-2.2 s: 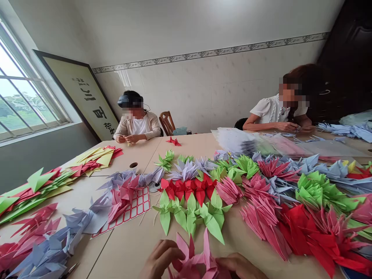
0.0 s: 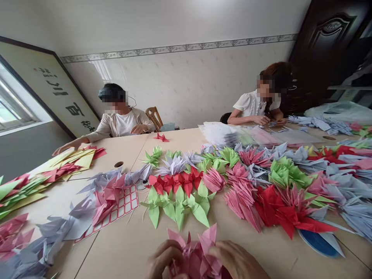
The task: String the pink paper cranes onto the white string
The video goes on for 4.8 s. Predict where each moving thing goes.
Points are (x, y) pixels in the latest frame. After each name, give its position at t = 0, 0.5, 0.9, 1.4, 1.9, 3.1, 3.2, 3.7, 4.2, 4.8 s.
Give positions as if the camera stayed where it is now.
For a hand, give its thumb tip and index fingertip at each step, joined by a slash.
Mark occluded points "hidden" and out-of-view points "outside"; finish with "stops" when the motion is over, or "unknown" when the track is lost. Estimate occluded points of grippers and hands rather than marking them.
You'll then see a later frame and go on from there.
pink paper cranes on white string: (195, 254) (202, 254) (205, 257) (202, 248) (204, 247) (202, 235) (202, 235) (198, 232) (198, 235) (203, 232)
right hand: outside/(207, 258) (221, 267)/(212, 244) (224, 263)/(217, 249) (223, 232)/(220, 231) (220, 219)/(220, 234) (230, 231)/(221, 231) (231, 236)/(224, 236) (233, 216)/(226, 219) (231, 223)/(230, 232) (211, 237)/(209, 224)

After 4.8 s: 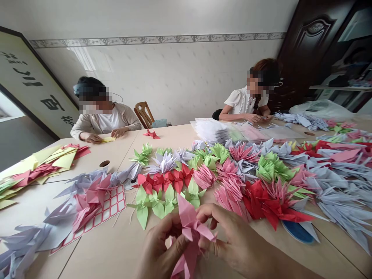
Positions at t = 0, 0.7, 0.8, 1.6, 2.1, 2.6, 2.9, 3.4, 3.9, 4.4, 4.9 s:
pink paper cranes on white string: (191, 235) (194, 239) (194, 239) (197, 246) (196, 247) (197, 244) (195, 242) (195, 242) (195, 236) (191, 237) (195, 240)
left hand: (192, 231)/(192, 232) (189, 238)/(196, 231) (193, 240)/(202, 235) (193, 240)/(193, 243) (191, 239)/(190, 248) (197, 251)/(190, 244) (194, 251)/(187, 242) (193, 241)/(190, 235) (201, 251)/(196, 241) (195, 235)/(183, 221) (195, 232)/(189, 213)
right hand: (199, 240)/(196, 226) (200, 232)/(202, 236) (201, 235)/(202, 238) (209, 242)/(203, 246) (205, 241)/(204, 248) (204, 236)/(204, 243) (210, 247)/(204, 248) (205, 255)/(204, 246) (197, 250)/(206, 246) (195, 240)/(191, 214) (194, 235)/(202, 237)

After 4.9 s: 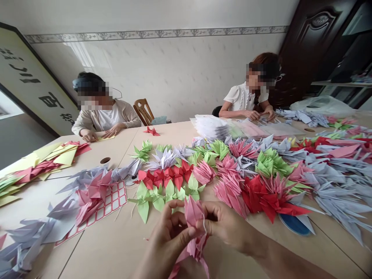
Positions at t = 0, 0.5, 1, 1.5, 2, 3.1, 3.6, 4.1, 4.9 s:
pink paper cranes on white string: (194, 231) (197, 224) (200, 227) (198, 234) (198, 235) (208, 231) (206, 227) (205, 231) (204, 233)
left hand: (194, 224)/(188, 206) (193, 244)/(197, 221) (186, 226)/(187, 234) (192, 235)/(194, 219) (182, 221)/(183, 203) outside/(190, 196) (192, 254)/(191, 201) (185, 243)/(183, 198) (181, 240)/(187, 208)
right hand: (193, 226)/(201, 229) (201, 215)/(198, 211) (217, 237)/(213, 238) (213, 248)/(207, 252) (222, 249)/(213, 255) (228, 241)/(218, 228) (230, 234)/(223, 237) (229, 240)/(225, 239) (226, 244)/(219, 242)

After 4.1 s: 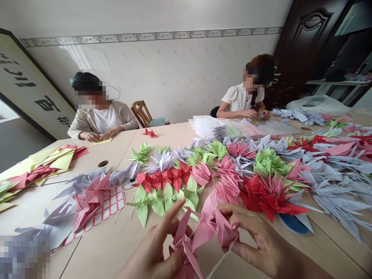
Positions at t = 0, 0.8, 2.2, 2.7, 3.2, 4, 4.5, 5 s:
pink paper cranes on white string: (205, 234) (203, 236) (212, 234) (209, 225) (208, 226) (206, 222) (207, 236) (208, 239)
left hand: (184, 247)/(182, 201) (180, 244)/(185, 211) (177, 229)/(193, 210) (177, 231)/(182, 209) (177, 226)/(186, 208) (174, 224)/(185, 215) (198, 245)/(196, 231) (187, 229)/(182, 229)
right hand: (228, 243)/(224, 242) (225, 247)/(218, 245) (226, 235)/(220, 235) (230, 216)/(226, 215) (226, 219)/(220, 202) (230, 225)/(219, 213) (228, 239)/(222, 236) (230, 252)/(227, 245)

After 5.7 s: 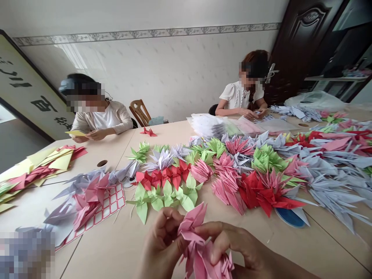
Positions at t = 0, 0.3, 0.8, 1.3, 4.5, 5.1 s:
pink paper cranes on white string: (203, 248) (201, 239) (203, 233) (204, 232) (202, 177) (207, 168)
left hand: (192, 230)/(179, 227) (191, 221)/(180, 214) (197, 232)/(202, 224) (202, 237)/(193, 208) (176, 199)/(161, 170) (186, 188)/(185, 171)
right hand: (220, 276)/(213, 268) (216, 251)/(216, 252) (210, 237)/(207, 229) (208, 240)/(200, 228) (211, 174)/(204, 178) (222, 161)/(214, 157)

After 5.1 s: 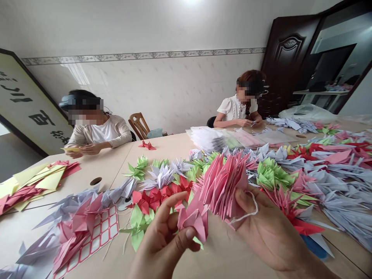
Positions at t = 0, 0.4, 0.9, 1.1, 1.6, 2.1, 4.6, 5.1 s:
pink paper cranes on white string: (216, 195) (220, 192) (219, 196) (218, 202) (213, 201) (209, 200) (207, 234) (204, 229)
left hand: (193, 221)/(190, 196) (180, 224)/(188, 212) (178, 221)/(183, 225) (183, 226)/(183, 226) (176, 214)/(178, 214) (174, 213)/(179, 201) unknown
right hand: (234, 188)/(224, 183) (239, 187)/(232, 181) (246, 189)/(238, 185) (247, 195)/(239, 190) (242, 201)/(228, 188) (231, 193)/(224, 184) (204, 250)/(190, 205) (201, 240)/(217, 248)

